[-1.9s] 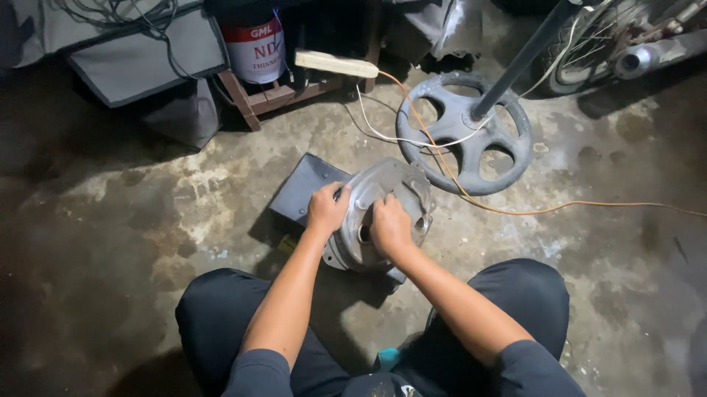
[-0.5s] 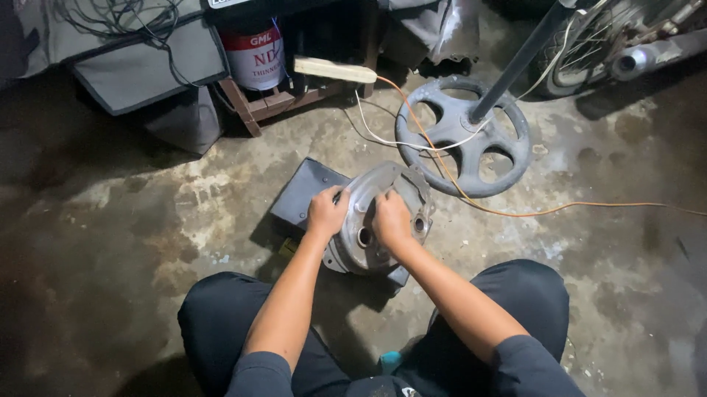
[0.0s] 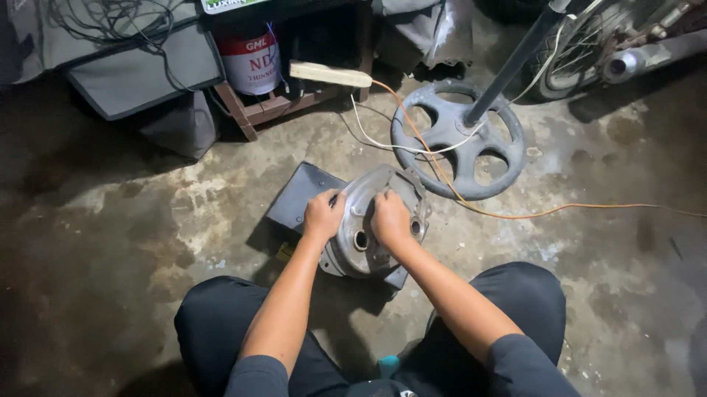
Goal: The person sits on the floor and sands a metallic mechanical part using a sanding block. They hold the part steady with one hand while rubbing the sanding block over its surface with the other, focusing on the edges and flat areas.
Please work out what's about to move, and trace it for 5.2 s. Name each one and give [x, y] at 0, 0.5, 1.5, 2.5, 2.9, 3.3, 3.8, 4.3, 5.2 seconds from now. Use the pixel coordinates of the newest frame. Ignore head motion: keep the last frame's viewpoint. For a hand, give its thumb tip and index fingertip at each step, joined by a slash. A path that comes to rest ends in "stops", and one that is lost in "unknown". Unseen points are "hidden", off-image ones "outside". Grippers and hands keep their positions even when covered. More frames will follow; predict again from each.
reddish-brown folded sandpaper: [376, 202] [372, 207] [380, 203] [372, 208] [376, 205] [374, 209] [391, 204] [396, 202] [380, 212]

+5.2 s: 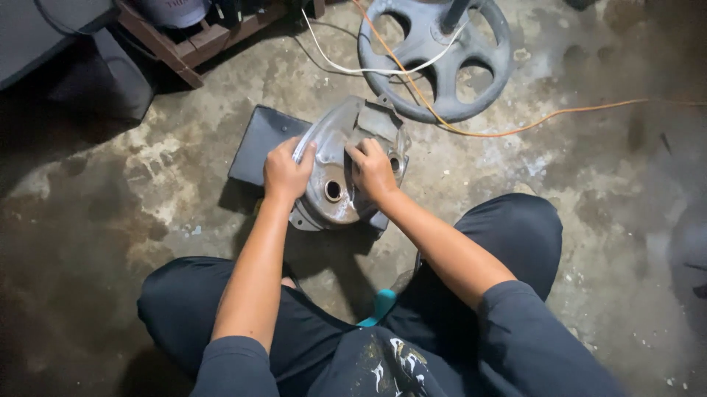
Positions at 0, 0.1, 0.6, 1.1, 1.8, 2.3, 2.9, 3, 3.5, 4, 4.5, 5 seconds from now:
silver metal tank with round openings: [347, 163] [348, 164] [366, 167] [340, 161] [340, 161] [340, 161] [340, 161] [340, 160] [331, 163] stops
reddish-brown folded sandpaper: [353, 154] [352, 150] [382, 140] outside outside [532, 133] [361, 139] [341, 149] [345, 177] [355, 179] [347, 184] [336, 179]
left hand: [312, 144]/[303, 144] [315, 146]/[306, 147] [349, 128]/[326, 111] outside outside [516, 113]/[504, 95] [287, 155]/[276, 147] [292, 155]/[280, 146] [290, 145]/[289, 137] [293, 146]/[294, 140] [291, 143]/[293, 141] [291, 139]/[291, 137]
right hand: [354, 157]/[345, 148] [352, 152]/[344, 144] [382, 142]/[384, 129] outside outside [594, 122]/[585, 88] [364, 151]/[356, 131] [350, 163]/[333, 140] [352, 195]/[334, 169] [364, 200]/[340, 177] [354, 204]/[335, 177] [337, 198]/[322, 174]

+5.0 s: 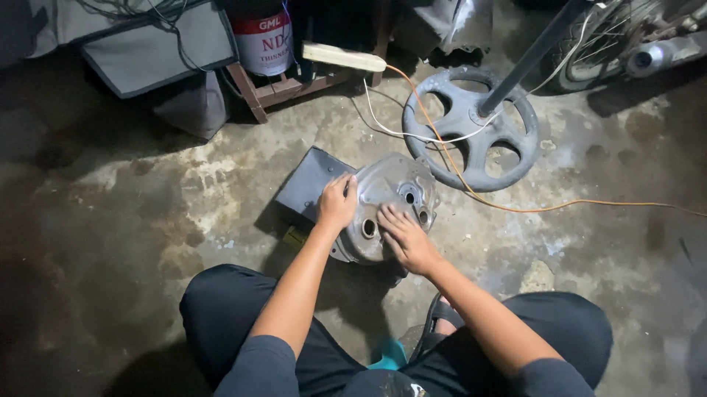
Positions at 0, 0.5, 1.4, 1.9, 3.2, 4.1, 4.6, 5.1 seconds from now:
silver metal tank with round openings: [383, 207] [385, 202] [388, 199] [388, 195] stops
reddish-brown folded sandpaper: [387, 219] [384, 211] [384, 202] [394, 221] [399, 226] [400, 203] [398, 198] [396, 192]
left hand: [354, 178]/[352, 177] [367, 205]/[340, 185] [352, 178]/[345, 165] stops
right hand: [385, 236]/[375, 213] [375, 230]/[375, 201] [355, 242]/[373, 194] [353, 259]/[377, 210] [359, 245]/[374, 212] [359, 226]/[371, 194] [359, 224]/[369, 190] [363, 221]/[368, 189]

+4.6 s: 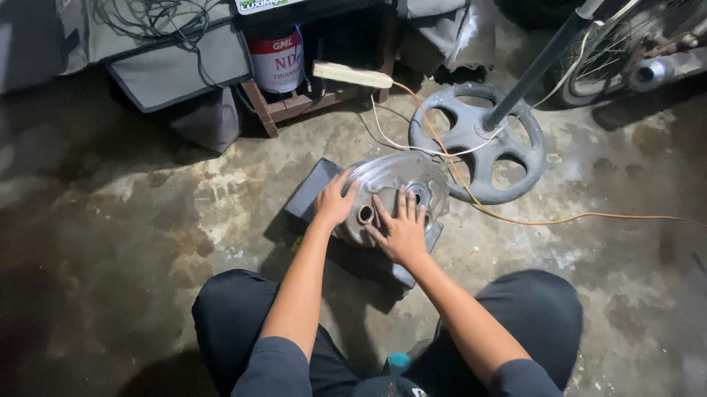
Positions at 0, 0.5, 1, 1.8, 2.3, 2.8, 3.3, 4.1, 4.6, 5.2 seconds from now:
reddish-brown folded sandpaper: [403, 204] [401, 198] [394, 188] [412, 198] [403, 185] [413, 204] [404, 192] [413, 200] [391, 185] [409, 195]
right hand: [365, 230]/[375, 197] [368, 228]/[373, 196] [376, 219]/[365, 194] [402, 230]/[380, 206] [366, 222]/[367, 190] [382, 238]/[381, 209] [372, 228]/[371, 198] [382, 235]/[380, 205] [357, 219]/[357, 188] [374, 228]/[374, 199]

